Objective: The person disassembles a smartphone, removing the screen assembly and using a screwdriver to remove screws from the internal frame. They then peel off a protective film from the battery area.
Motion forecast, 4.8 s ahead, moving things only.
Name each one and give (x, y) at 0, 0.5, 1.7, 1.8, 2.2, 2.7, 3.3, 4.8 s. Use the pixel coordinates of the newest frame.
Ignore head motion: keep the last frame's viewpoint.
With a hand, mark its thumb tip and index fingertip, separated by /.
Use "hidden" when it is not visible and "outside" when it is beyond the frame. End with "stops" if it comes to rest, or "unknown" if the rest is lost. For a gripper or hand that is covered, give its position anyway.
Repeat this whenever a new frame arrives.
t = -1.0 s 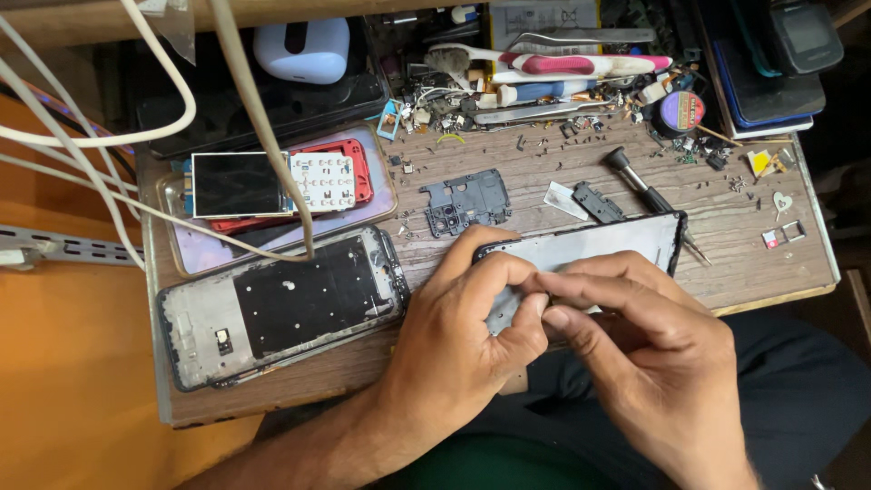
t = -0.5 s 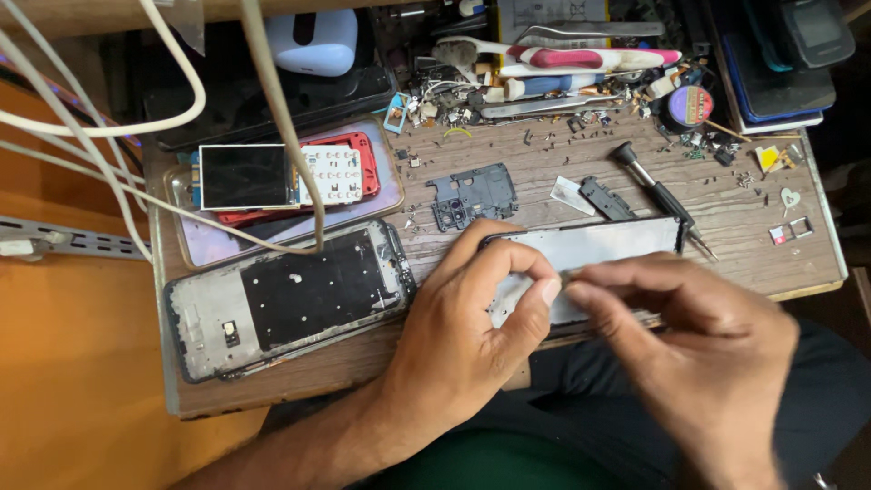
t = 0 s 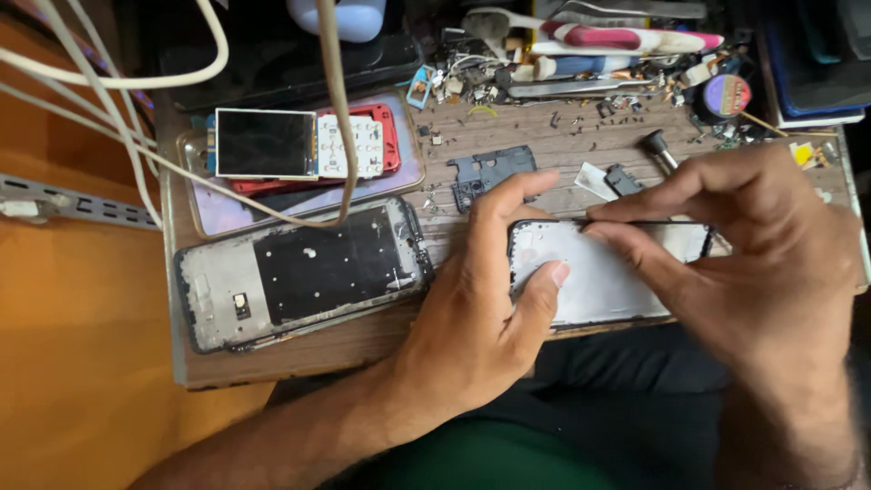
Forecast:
black-edged phone frame with silver plate: (608, 275) (607, 273) (607, 278) (607, 279) (594, 288) (602, 296) (589, 306) (598, 325)
left hand: (559, 272)/(532, 183) (561, 274)/(536, 188) (545, 260)/(544, 220) (546, 258)/(543, 212) (545, 257)/(526, 204) (547, 263)/(523, 210) (547, 269)/(524, 214) (563, 326)/(552, 288)
right hand: (612, 233)/(668, 183) (602, 232)/(641, 161) (596, 242)/(597, 163) (591, 244)/(590, 167) (580, 254)/(570, 174) (609, 277)/(607, 191) (592, 287)/(595, 257) (609, 330)/(608, 291)

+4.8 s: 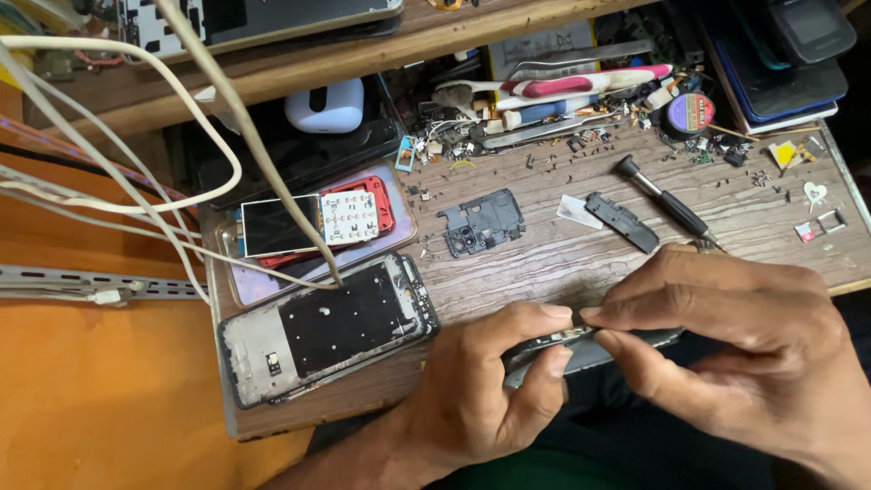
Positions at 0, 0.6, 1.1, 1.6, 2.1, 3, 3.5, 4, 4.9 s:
black-edged phone frame with silver plate: (593, 348) (580, 342) (572, 339) (572, 340) (572, 341) (591, 340) (591, 342) (585, 345) (575, 346)
left hand: (560, 352)/(538, 318) (546, 332)/(525, 298) (536, 324)/(513, 279) (535, 325)/(517, 275) (534, 323)/(521, 276) (535, 307)/(513, 265) (536, 304)/(516, 268) (520, 320)/(528, 286) (538, 312)/(523, 297)
right hand: (609, 351)/(600, 314) (581, 324)/(587, 302) (571, 321)/(592, 294) (571, 327)/(588, 297) (574, 332)/(590, 298) (591, 328)/(595, 278) (593, 318)/(589, 289) (585, 313)/(585, 294) (573, 318)/(578, 294)

